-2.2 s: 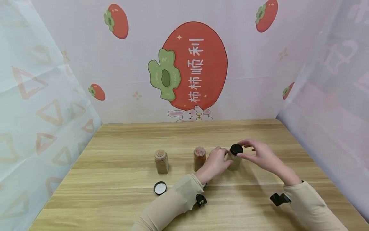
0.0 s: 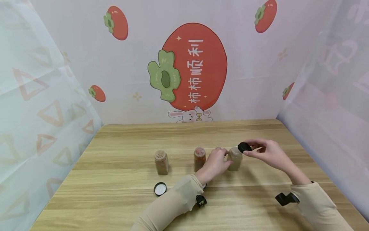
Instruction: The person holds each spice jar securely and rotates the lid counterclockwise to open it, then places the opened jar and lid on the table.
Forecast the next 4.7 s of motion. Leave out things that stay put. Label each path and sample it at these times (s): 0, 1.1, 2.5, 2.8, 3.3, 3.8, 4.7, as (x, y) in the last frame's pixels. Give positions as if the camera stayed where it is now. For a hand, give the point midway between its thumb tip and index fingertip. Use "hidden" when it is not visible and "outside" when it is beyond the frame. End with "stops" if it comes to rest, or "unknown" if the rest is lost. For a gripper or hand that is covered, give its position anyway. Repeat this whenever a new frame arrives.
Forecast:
black spice jar lid: (244, 148) (250, 158) (250, 169) (250, 171) (247, 176) (242, 179) (238, 180)
right hand: (245, 148) (250, 158) (250, 170) (250, 172) (247, 178) (243, 181) (239, 182)

